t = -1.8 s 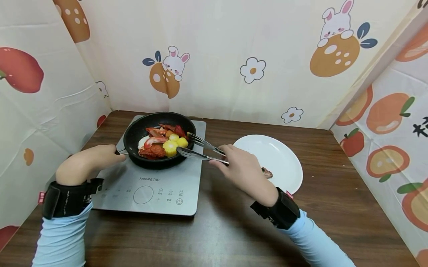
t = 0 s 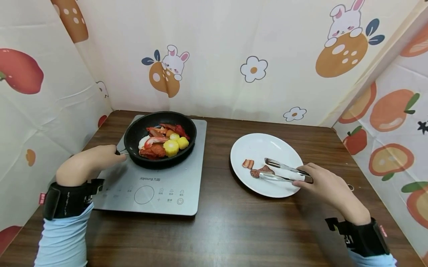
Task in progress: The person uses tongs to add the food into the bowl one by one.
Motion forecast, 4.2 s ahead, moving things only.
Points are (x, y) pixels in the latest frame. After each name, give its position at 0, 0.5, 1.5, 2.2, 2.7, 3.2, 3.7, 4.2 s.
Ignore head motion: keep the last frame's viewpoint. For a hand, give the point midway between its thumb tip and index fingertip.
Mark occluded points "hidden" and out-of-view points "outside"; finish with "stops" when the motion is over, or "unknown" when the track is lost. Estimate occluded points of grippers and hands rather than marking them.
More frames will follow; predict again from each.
metal tongs: (289, 174) (278, 167) (253, 149) (218, 134) (193, 132) (185, 132) (184, 133) (187, 134)
brown meat slice: (262, 172) (252, 164) (224, 145) (187, 129) (162, 126) (159, 127) (168, 130) (168, 130)
right hand: (296, 179) (287, 172) (262, 154) (228, 139) (202, 137) (192, 138) stops

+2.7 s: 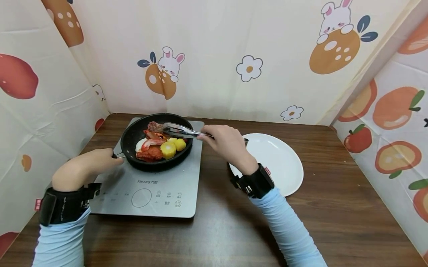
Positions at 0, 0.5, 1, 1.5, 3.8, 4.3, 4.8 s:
metal tongs: (189, 133) (182, 133) (181, 134) (184, 135) (259, 153) (262, 155) (263, 151)
right hand: (199, 138) (189, 139) (188, 141) (191, 140) (266, 157) (270, 161) (270, 155)

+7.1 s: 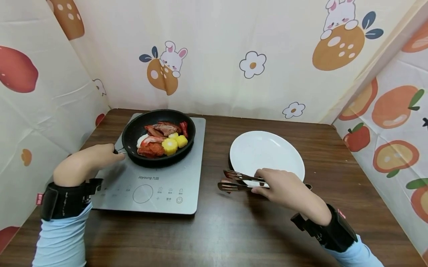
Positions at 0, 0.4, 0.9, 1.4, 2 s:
metal tongs: (245, 182) (249, 183) (246, 167) (209, 133) hidden
small striped pork belly piece: (226, 185) (225, 184) (219, 165) (183, 131) (167, 133)
right hand: (256, 188) (260, 191) (255, 175) (218, 141) unknown

